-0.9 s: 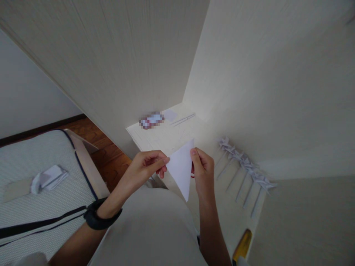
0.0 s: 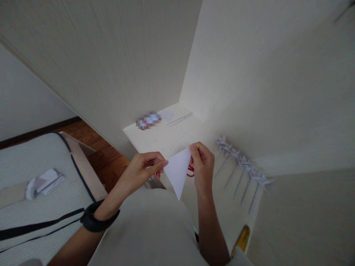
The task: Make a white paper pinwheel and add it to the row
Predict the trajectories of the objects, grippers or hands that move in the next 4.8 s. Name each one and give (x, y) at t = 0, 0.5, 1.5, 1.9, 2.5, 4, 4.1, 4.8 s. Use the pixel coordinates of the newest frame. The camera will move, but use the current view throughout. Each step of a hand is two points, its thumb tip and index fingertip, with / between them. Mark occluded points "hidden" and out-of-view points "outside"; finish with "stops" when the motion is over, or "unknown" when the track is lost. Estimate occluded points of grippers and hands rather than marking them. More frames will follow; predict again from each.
folded white paper triangle: (178, 169) (177, 169) (169, 154) (170, 153) (173, 153) (166, 146) (166, 145) (177, 155)
left hand: (170, 162)/(163, 173) (169, 162)/(162, 173) (159, 151)/(156, 160) (159, 151)/(159, 160) (163, 152)/(161, 158) (156, 149)/(155, 152) (157, 149)/(155, 152) (167, 154)/(165, 158)
right hand: (191, 144)/(191, 158) (193, 143)/(192, 155) (171, 161)/(174, 168) (172, 160)/(176, 166) (173, 161)/(178, 167) (174, 162)/(176, 167) (172, 162)/(173, 165) (181, 152)/(182, 160)

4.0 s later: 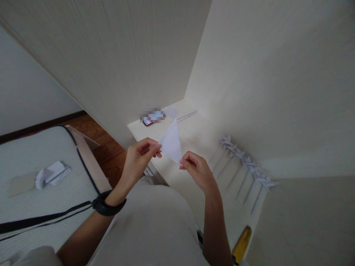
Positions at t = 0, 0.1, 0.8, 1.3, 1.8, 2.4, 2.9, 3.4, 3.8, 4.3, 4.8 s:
folded white paper triangle: (172, 143) (172, 143) (183, 153) (178, 146) (174, 145) (177, 145) (173, 136) (171, 133) (171, 135) (172, 137) (173, 137)
red-handled scissors: (195, 168) (195, 168) (195, 168) (195, 168) (195, 168) (186, 167) (196, 165) (186, 177) (175, 188) stops
left hand: (162, 146)/(161, 149) (163, 146)/(161, 149) (173, 152)/(171, 156) (169, 150)/(167, 154) (165, 145)/(162, 149) (167, 142)/(165, 146) (162, 133)/(160, 138) (160, 130)/(159, 133) (161, 131)/(160, 136) (164, 135)/(160, 138) (164, 136)/(161, 138)
right hand: (179, 160)/(182, 165) (178, 160)/(178, 163) (187, 150)/(187, 159) (186, 152)/(183, 156) (192, 161)/(193, 160) (186, 163)/(188, 159) (197, 159)/(190, 167) unknown

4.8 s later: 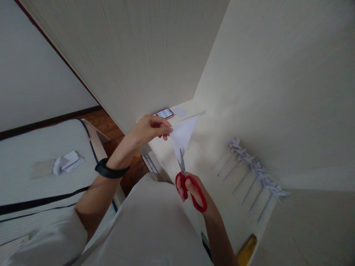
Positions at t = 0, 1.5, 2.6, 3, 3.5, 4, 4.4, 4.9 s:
folded white paper triangle: (183, 134) (182, 135) (185, 142) stops
red-handled scissors: (185, 179) (184, 179) (181, 178) (181, 178) (180, 176) stops
left hand: (174, 132)/(171, 134) (172, 132)/(170, 135) (176, 139)/(174, 140) stops
right hand: (173, 184)/(169, 180) (177, 177)/(182, 192) (176, 176)/(180, 191) (173, 177)/(181, 194) (173, 175)/(177, 189) stops

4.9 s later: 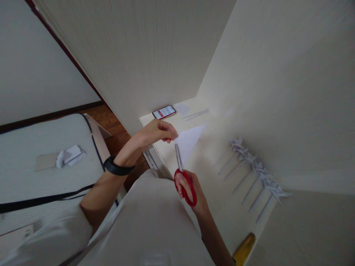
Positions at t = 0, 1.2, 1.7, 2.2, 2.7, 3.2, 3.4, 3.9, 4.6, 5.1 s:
folded white paper triangle: (187, 140) (188, 146) (187, 145) (186, 140) (191, 143) (195, 136) (196, 136) (198, 134) (191, 134) (194, 141)
red-handled scissors: (181, 174) (183, 174) (180, 172) (183, 171) (195, 157) (212, 152) stops
left hand: (178, 137)/(175, 140) (179, 141)/(176, 144) (179, 141)/(175, 143) (178, 136)/(174, 139) (186, 138)/(182, 142) (187, 134)/(185, 138) (188, 134)/(186, 138) (188, 135)/(186, 139) (182, 131)/(180, 137) (184, 137)/(184, 141)
right hand: (174, 173)/(179, 185) (174, 172)/(179, 186) (173, 171)/(179, 186) (179, 174)/(183, 178) (191, 158)/(194, 155) (184, 151)/(183, 149) (185, 147)/(179, 152) (186, 145)/(178, 152) (180, 154)/(177, 144) (200, 140)/(199, 145)

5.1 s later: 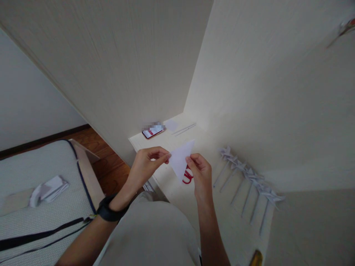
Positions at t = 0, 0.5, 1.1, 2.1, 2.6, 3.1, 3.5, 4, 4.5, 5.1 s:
folded white paper triangle: (181, 158) (181, 160) (180, 158) (179, 168) (177, 165) (181, 162) (182, 163) (181, 161) stops
left hand: (171, 156)/(171, 160) (171, 155)/(171, 160) (170, 154)/(170, 158) (170, 161)/(169, 167) (170, 159)/(168, 165) (174, 165)/(172, 162) (175, 168)/(174, 167) (178, 166)/(178, 170) (177, 172)/(180, 165) (174, 161)/(175, 161)
right hand: (186, 157)/(186, 162) (186, 159)/(186, 162) (182, 164)/(184, 169) (194, 152)/(195, 154) (187, 157)/(189, 158) (190, 156)/(192, 161) (190, 156)/(191, 161) (191, 157)/(191, 158) (193, 156)/(188, 157) (186, 160)/(189, 152)

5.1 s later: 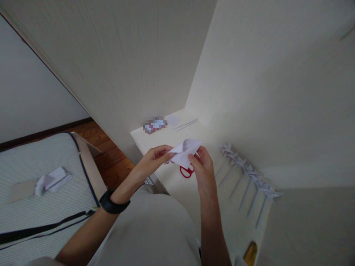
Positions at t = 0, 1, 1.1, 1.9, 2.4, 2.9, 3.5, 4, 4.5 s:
folded white paper triangle: (185, 152) (178, 154) (177, 154) (171, 150) (170, 145) (177, 148) (177, 147) (173, 153) (173, 153)
left hand: (176, 155)/(177, 155) (179, 158)/(176, 160) (178, 159)/(176, 160) (174, 159)/(175, 149) (174, 150)/(171, 143) (177, 152)/(173, 148) (176, 152)/(172, 144) (177, 155)/(175, 150) (176, 154)/(171, 151)
right hand: (188, 154)/(191, 147) (184, 154)/(186, 153) (186, 153)/(184, 153) (183, 161)/(173, 146) (190, 156)/(184, 156) (174, 155)/(173, 156) (181, 154)/(182, 155) stops

